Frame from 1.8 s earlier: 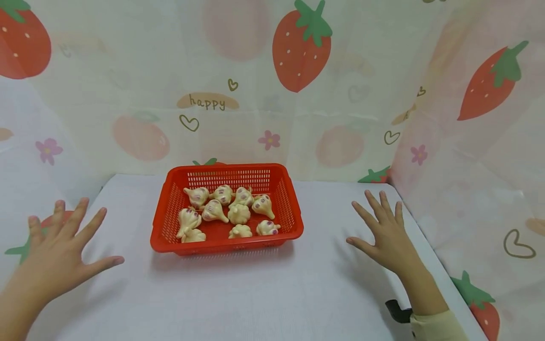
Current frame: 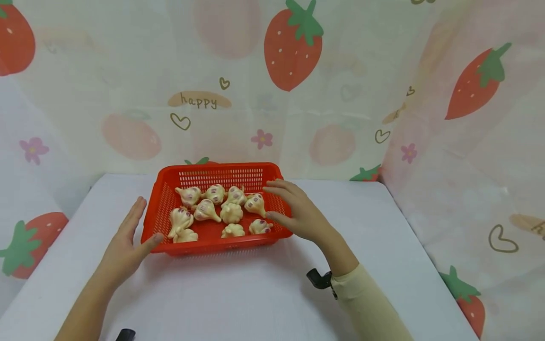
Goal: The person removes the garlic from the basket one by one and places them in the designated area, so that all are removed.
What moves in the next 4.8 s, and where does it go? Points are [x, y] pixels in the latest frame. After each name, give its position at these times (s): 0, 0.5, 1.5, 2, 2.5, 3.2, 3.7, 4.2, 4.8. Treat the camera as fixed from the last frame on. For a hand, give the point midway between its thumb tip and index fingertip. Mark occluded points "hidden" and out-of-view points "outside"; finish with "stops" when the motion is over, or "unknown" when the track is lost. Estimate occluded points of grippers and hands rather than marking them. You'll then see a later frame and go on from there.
white garlic bulb: [232, 231] [232, 231] [232, 231] [232, 231] [232, 231] [230, 232] [233, 225] [250, 212] [274, 198]
left hand: [161, 212] [162, 216] [164, 222] stops
right hand: [262, 201] [242, 203] [223, 216] [224, 219] [224, 226] [226, 226] [232, 214] [253, 204] [277, 191]

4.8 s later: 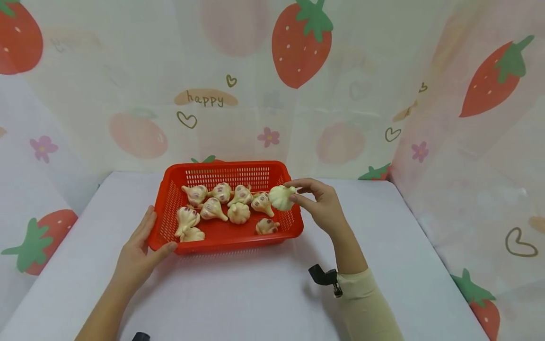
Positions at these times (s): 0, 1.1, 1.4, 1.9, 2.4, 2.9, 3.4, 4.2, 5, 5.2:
white garlic bulb: [281, 198] [312, 197] [311, 203] stops
right hand: [285, 190] [310, 190] [309, 195] [308, 195] [306, 196] [307, 188] [292, 186] [234, 192] [191, 208] [188, 212]

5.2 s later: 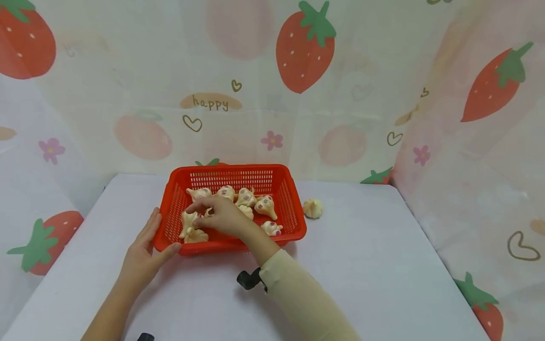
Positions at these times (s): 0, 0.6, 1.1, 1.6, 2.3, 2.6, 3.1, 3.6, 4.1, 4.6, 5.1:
white garlic bulb: [197, 237] [197, 237] [197, 236] [199, 235] [214, 220] [234, 215] [258, 215] [269, 210] [282, 203] [305, 192] [325, 188]
right hand: [193, 214] [193, 227] [194, 230] [194, 226] [216, 208] [237, 203] [261, 203] [274, 200] [286, 194] [308, 185] [328, 182]

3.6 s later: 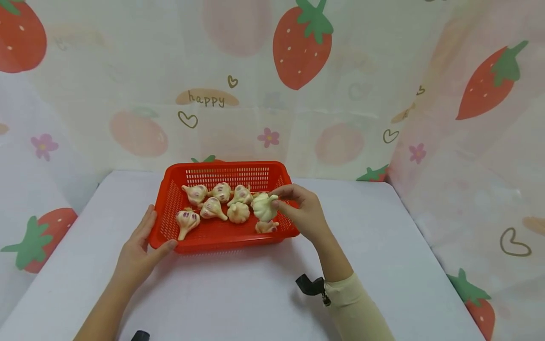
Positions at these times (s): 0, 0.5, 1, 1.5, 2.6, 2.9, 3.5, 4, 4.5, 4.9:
white garlic bulb: [265, 207] [278, 200] [301, 190] [322, 185] [333, 200] [332, 204] stops
right hand: [270, 197] [282, 192] [304, 183] [324, 180] [332, 192] [332, 195] [331, 197] [333, 197] [338, 193] [338, 186]

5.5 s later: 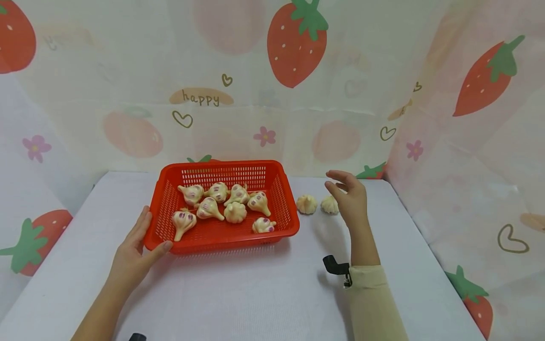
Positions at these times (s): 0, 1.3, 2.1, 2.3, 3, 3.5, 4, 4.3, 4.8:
white garlic bulb: [235, 212] [235, 212] [234, 213] [235, 214] [237, 208] [247, 208] [260, 203] [271, 199] [293, 188]
right hand: [320, 177] [233, 196] [232, 206] [233, 206] [239, 198] [250, 200] [264, 196] [275, 192] [296, 183]

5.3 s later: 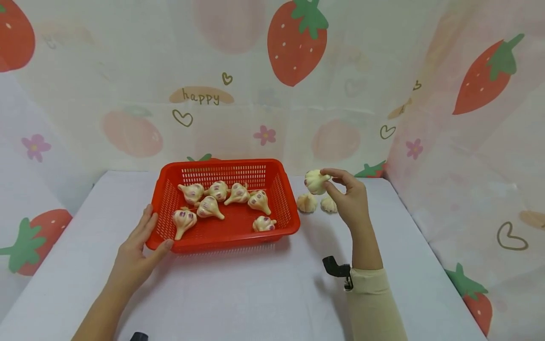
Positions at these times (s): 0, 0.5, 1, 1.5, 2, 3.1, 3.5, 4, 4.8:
white garlic bulb: [316, 182] [336, 180] [348, 184] [354, 194] [352, 202] stops
right hand: [316, 177] [335, 175] [347, 179] [350, 187] [346, 193] [344, 194] [344, 194] [344, 187] [313, 183]

